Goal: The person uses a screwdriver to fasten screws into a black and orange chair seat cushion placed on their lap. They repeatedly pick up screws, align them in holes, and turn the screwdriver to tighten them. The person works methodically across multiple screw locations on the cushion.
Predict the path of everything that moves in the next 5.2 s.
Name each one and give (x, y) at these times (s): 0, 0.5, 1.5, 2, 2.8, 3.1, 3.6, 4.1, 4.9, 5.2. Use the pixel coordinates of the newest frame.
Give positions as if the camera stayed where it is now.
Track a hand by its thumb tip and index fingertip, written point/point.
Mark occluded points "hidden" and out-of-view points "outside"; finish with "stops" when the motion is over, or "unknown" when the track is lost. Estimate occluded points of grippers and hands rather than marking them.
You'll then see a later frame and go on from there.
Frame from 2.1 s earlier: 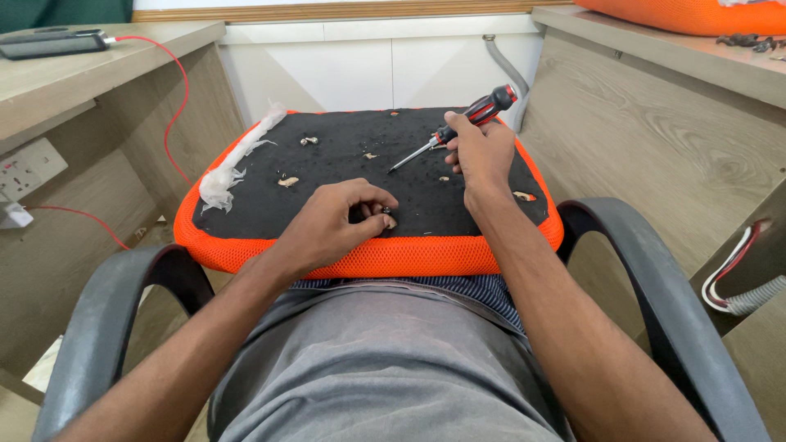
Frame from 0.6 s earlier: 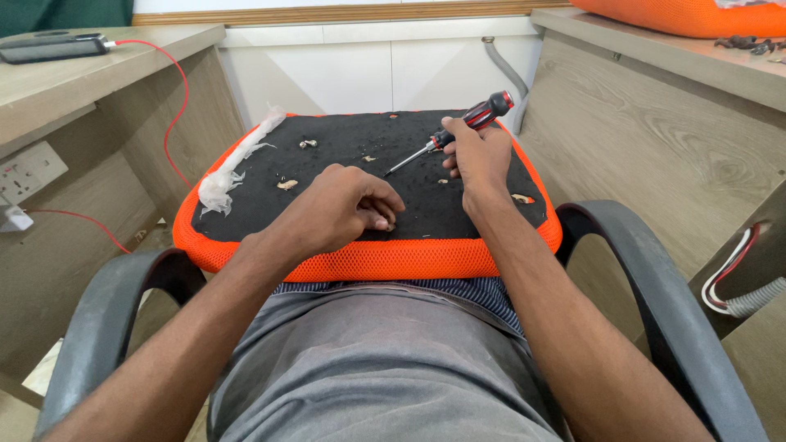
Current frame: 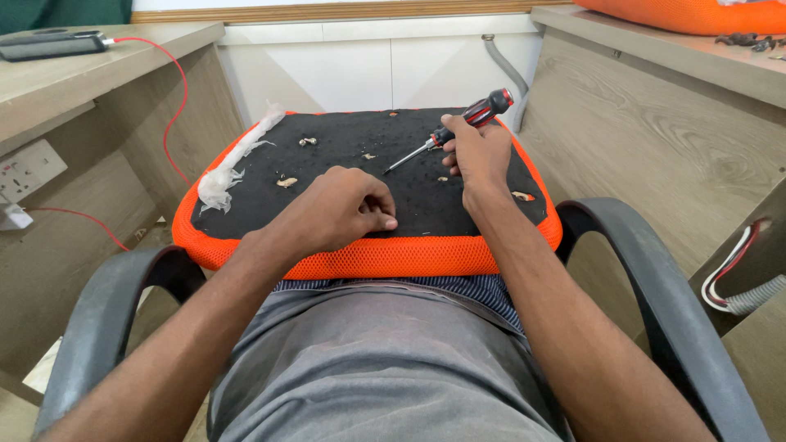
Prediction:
red and black screwdriver: (451, 129) (450, 129) (453, 127) (428, 95) (411, 105) (402, 106) (391, 106) (396, 103) (386, 104) (387, 107)
small dark screw: hidden hidden hidden (385, 192) (387, 210) stops
left hand: (391, 225)/(388, 218) (390, 224)/(399, 216) (381, 204)/(403, 191) (382, 192)/(389, 180) (386, 203)/(390, 202) (384, 205)/(386, 204) (315, 151)/(336, 152) (394, 194)/(384, 189) (394, 186)/(386, 183) (392, 190)/(391, 190)
right hand: (448, 118)/(452, 138) (447, 118)/(450, 137) (449, 111)/(452, 136) (415, 69)/(419, 104) (394, 87)/(401, 110) (382, 91)/(395, 114) (367, 93)/(385, 119) (366, 91)/(392, 121) (391, 105)/(387, 100) (402, 100)/(376, 103)

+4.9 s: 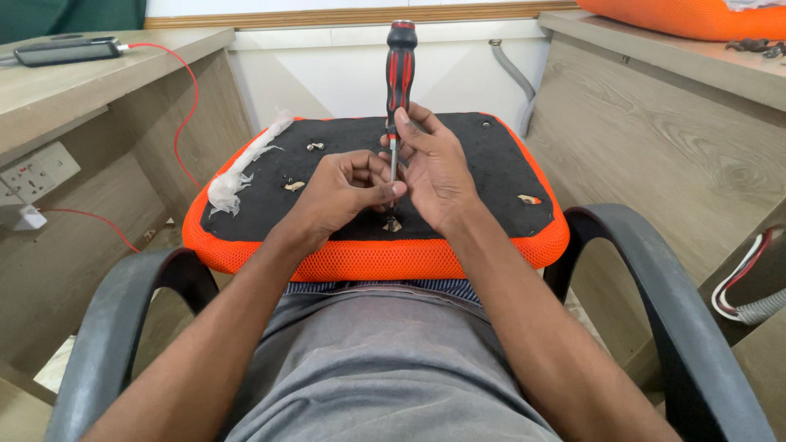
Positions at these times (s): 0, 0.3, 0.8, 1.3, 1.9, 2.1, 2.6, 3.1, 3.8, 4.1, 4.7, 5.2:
left hand: (403, 189)/(395, 186) (401, 193)/(400, 193) (331, 157)/(349, 140) (310, 151)/(333, 150) (316, 146)/(339, 149) (317, 134)/(349, 176) (319, 138)/(344, 169) (399, 191)/(392, 183) (395, 194)/(398, 188) (403, 193)/(392, 191) (401, 190)/(395, 189) (394, 189)/(402, 186)
right hand: (402, 109)/(397, 104) (413, 104)/(386, 107) (415, 102)/(391, 98) (409, 108)/(398, 101) (404, 107)/(398, 103) (425, 96)/(386, 87) (406, 107)/(401, 103) (419, 99)/(386, 94) (412, 102)/(387, 104) (402, 107)/(400, 105) (403, 110)/(400, 104) (397, 113)/(389, 107)

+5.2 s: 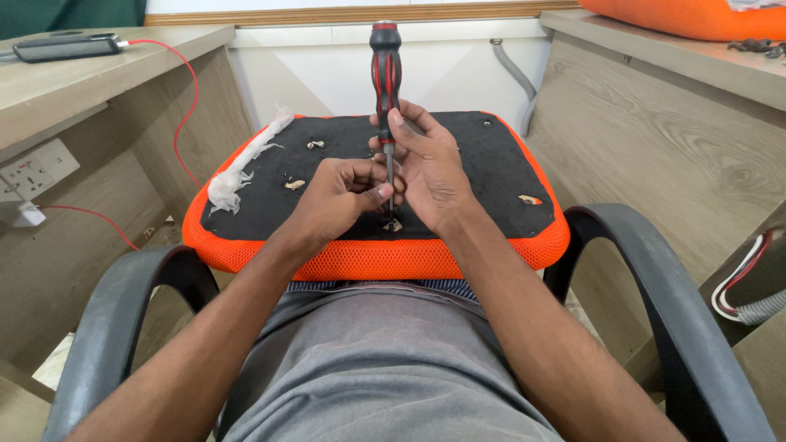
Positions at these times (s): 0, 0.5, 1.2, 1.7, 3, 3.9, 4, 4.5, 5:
left hand: (394, 189)/(401, 186) (395, 194)/(393, 193) (393, 187)/(396, 190) (398, 201)/(393, 189) (400, 189)/(396, 187) (398, 193)/(397, 203) stops
right hand: (396, 113)/(388, 107) (409, 106)/(377, 111) (405, 109)/(373, 109) (402, 115)/(377, 108) (391, 115)/(395, 112) (403, 111)/(373, 106) (398, 113)/(379, 105) (405, 109)/(371, 111) (406, 108)/(384, 111)

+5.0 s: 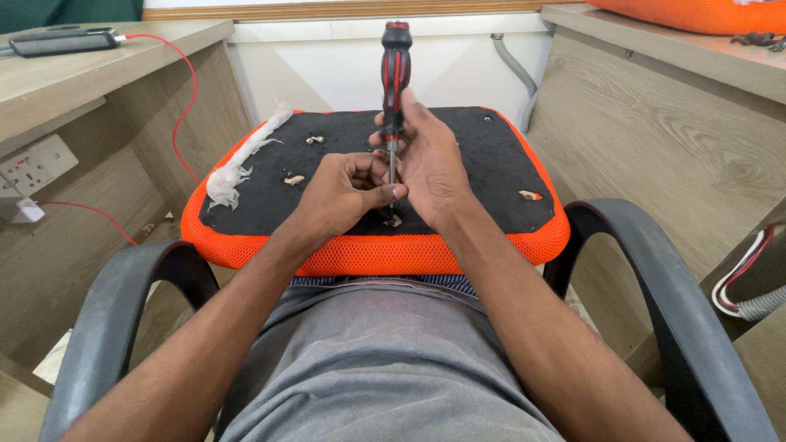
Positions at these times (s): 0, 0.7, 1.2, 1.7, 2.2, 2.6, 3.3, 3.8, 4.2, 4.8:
right hand: (408, 100)/(385, 103) (387, 115)/(382, 112) (398, 105)/(369, 111) (391, 109)/(387, 106) (394, 109)/(379, 111) (393, 109)/(381, 110) (383, 117)/(387, 112) (402, 106)/(382, 106) (389, 116)/(393, 108) (408, 109)/(392, 116)

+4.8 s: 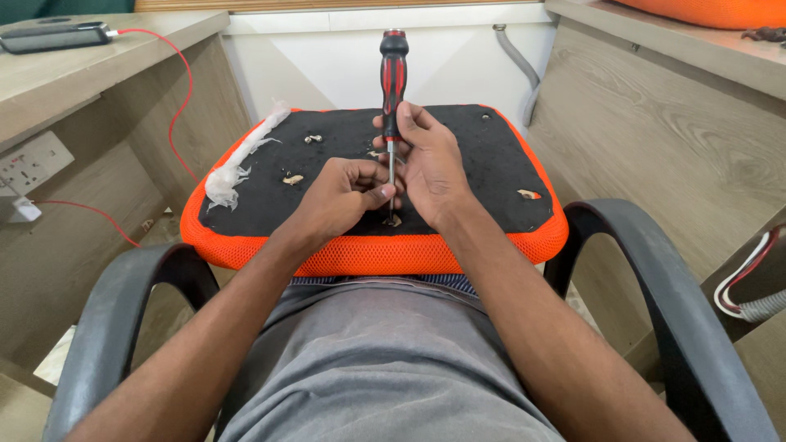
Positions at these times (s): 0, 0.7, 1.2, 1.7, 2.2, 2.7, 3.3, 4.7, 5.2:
red and black screwdriver: (392, 117) (394, 120) (396, 119) (417, 127) (411, 120) (397, 115) (395, 112) stops
left hand: (392, 189)/(399, 192) (396, 192)/(388, 196) (391, 194)/(401, 198) (398, 195)/(401, 206) (405, 198)/(400, 199) (395, 191)/(395, 195) (400, 190)/(391, 191) (396, 189)/(399, 193) (393, 186)/(400, 192)
right hand: (405, 105)/(389, 111) (416, 102)/(378, 107) (395, 113)/(397, 114) (444, 90)/(375, 99) (436, 92)/(381, 99) (406, 109)/(402, 104) (425, 93)/(383, 98) (396, 109)/(368, 103) (405, 100)/(374, 97)

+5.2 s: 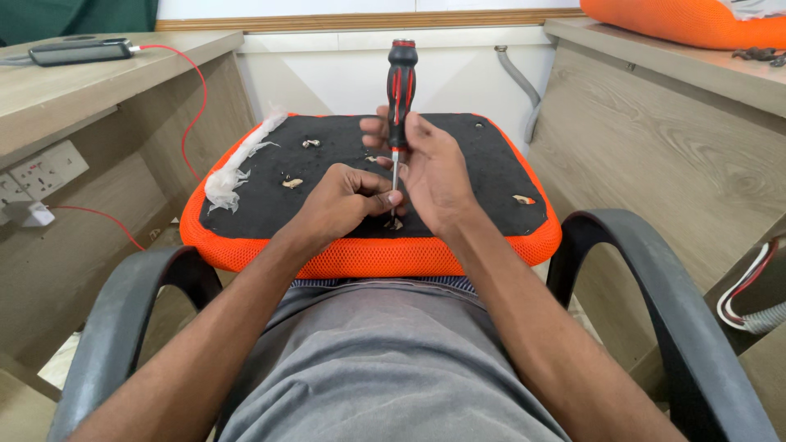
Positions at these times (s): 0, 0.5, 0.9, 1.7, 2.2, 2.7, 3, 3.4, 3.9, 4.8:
red and black screwdriver: (398, 125) (397, 122) (392, 121) (391, 121) (392, 122) (410, 118) (458, 110) (408, 179) (391, 179) (368, 157)
left hand: (399, 196)/(405, 202) (398, 196)/(406, 203) (396, 196)/(404, 205) (396, 196)/(404, 205) (395, 197)/(403, 207) (400, 190)/(402, 186) (384, 182)/(386, 178) (383, 181)/(391, 177) (400, 203)/(396, 180) (339, 143)/(329, 146)
right hand: (412, 113)/(382, 110) (391, 105)/(380, 106) (384, 102)/(372, 104) (381, 116)/(380, 118) (382, 113)/(371, 113) (402, 99)/(390, 100) (440, 104)/(444, 87) (428, 179)/(402, 163) (449, 166)/(435, 153) (429, 136)/(425, 134)

